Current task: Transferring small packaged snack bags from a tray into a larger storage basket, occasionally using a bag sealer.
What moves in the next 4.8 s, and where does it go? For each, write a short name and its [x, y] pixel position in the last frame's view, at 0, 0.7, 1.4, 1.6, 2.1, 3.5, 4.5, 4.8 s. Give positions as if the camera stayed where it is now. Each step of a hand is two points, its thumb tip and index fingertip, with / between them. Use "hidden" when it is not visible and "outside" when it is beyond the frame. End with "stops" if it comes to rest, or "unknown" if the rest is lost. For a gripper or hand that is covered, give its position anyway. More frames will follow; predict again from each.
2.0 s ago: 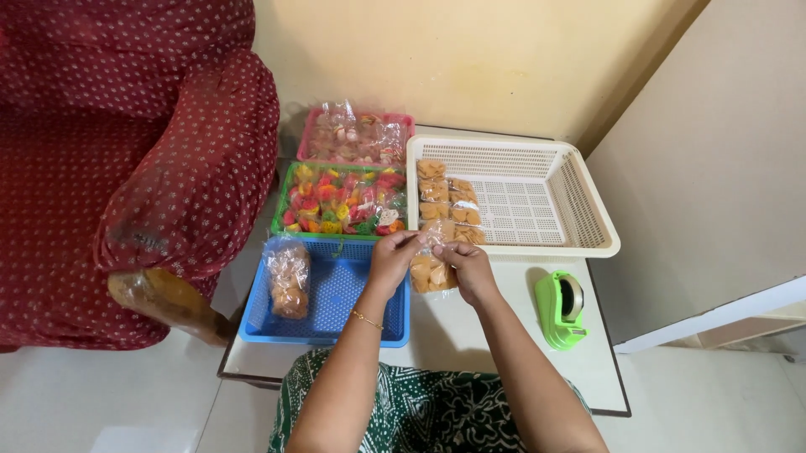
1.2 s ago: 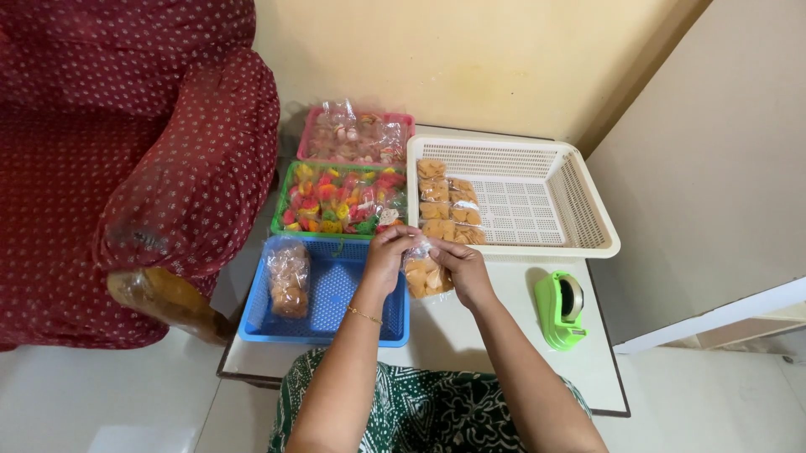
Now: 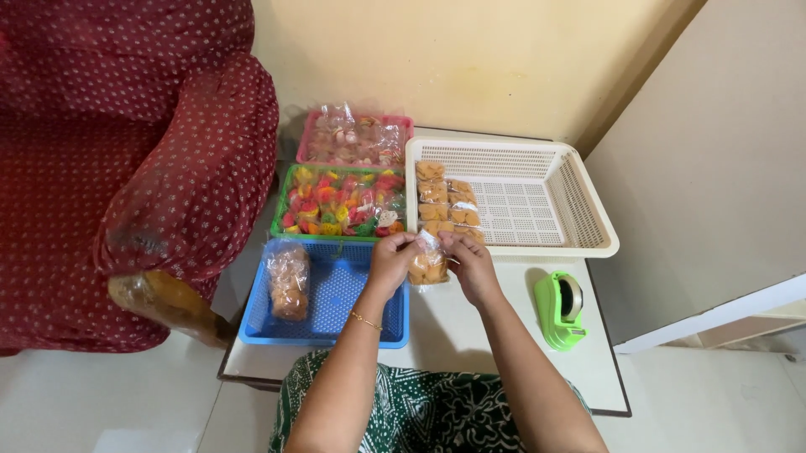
left hand: [426, 241]/[425, 237] [427, 242]/[430, 243] [437, 247]/[436, 239] [435, 245]/[434, 238] [435, 248]/[435, 236] [429, 243]/[428, 227] [442, 246]/[436, 235] [434, 244]/[433, 235]

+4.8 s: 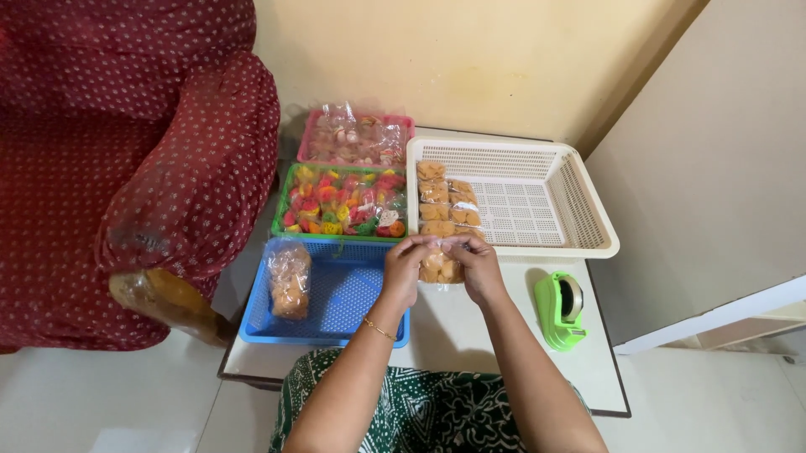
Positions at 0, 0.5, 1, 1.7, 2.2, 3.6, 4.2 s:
clear bag of tan snacks: [440, 264] [439, 266] [439, 258] [438, 255] [451, 263] [465, 275] [465, 275]
left hand: [435, 243]/[434, 235] [427, 244]/[431, 237] [439, 243]/[435, 240] [435, 242]/[432, 238] [446, 250]/[442, 245] [462, 262]/[461, 258] [461, 261]/[460, 258]
right hand: [444, 245]/[446, 238] [442, 249]/[443, 243] [448, 246]/[450, 233] [449, 241]/[449, 240] [526, 242]/[522, 239] [574, 332]/[580, 336] [575, 341]/[576, 345]

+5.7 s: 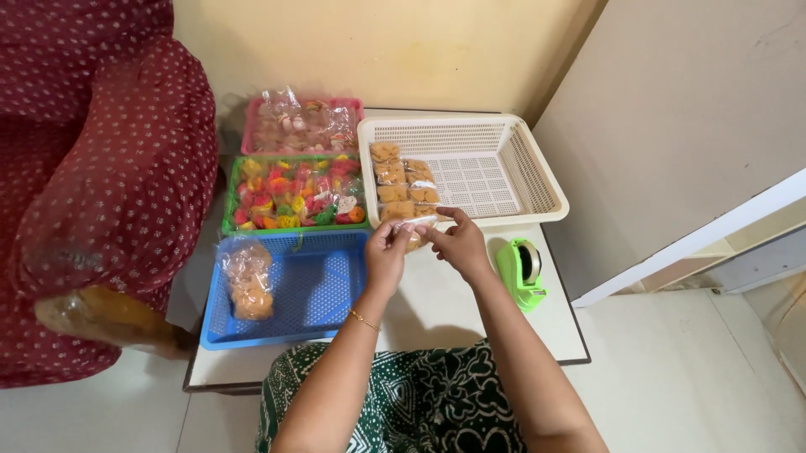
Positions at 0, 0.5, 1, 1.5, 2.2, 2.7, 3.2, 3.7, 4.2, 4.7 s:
clear bag of tan snacks: [413, 232] [407, 223] [421, 223] [418, 223] [412, 251] [422, 211] [431, 166] [414, 158] stops
left hand: [409, 226]/[408, 222] [409, 218]/[407, 211] [418, 225]/[409, 219] [428, 234]/[414, 230] [417, 240]/[408, 235] [410, 216]/[402, 206] [406, 175]/[403, 165] [411, 167]/[408, 154] [413, 170]/[403, 153] [408, 169]/[409, 156]
right hand: [420, 230]/[437, 213] [404, 241]/[420, 218] [414, 236]/[418, 223] [414, 236]/[421, 228] [418, 248]/[414, 238] [425, 207]/[443, 202] [434, 163]/[451, 151] [425, 160]/[428, 151] [409, 149]/[422, 149] [419, 136]/[426, 146]

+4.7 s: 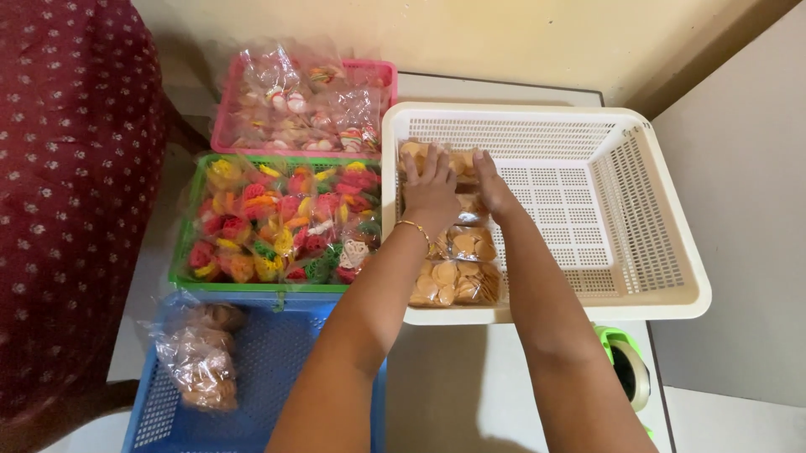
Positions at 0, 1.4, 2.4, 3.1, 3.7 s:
clear bag of tan snacks: [204, 375] [215, 369] [369, 444] [425, 432] [425, 423]
left hand: [451, 195]/[455, 169] [179, 339]/[175, 336] [360, 362]/[350, 354] [415, 382]/[408, 365] [415, 383]/[415, 368]
right hand: [474, 147]/[482, 153] [231, 334]/[243, 323] [393, 424]/[382, 401] [450, 397]/[436, 396] [472, 383]/[461, 339]

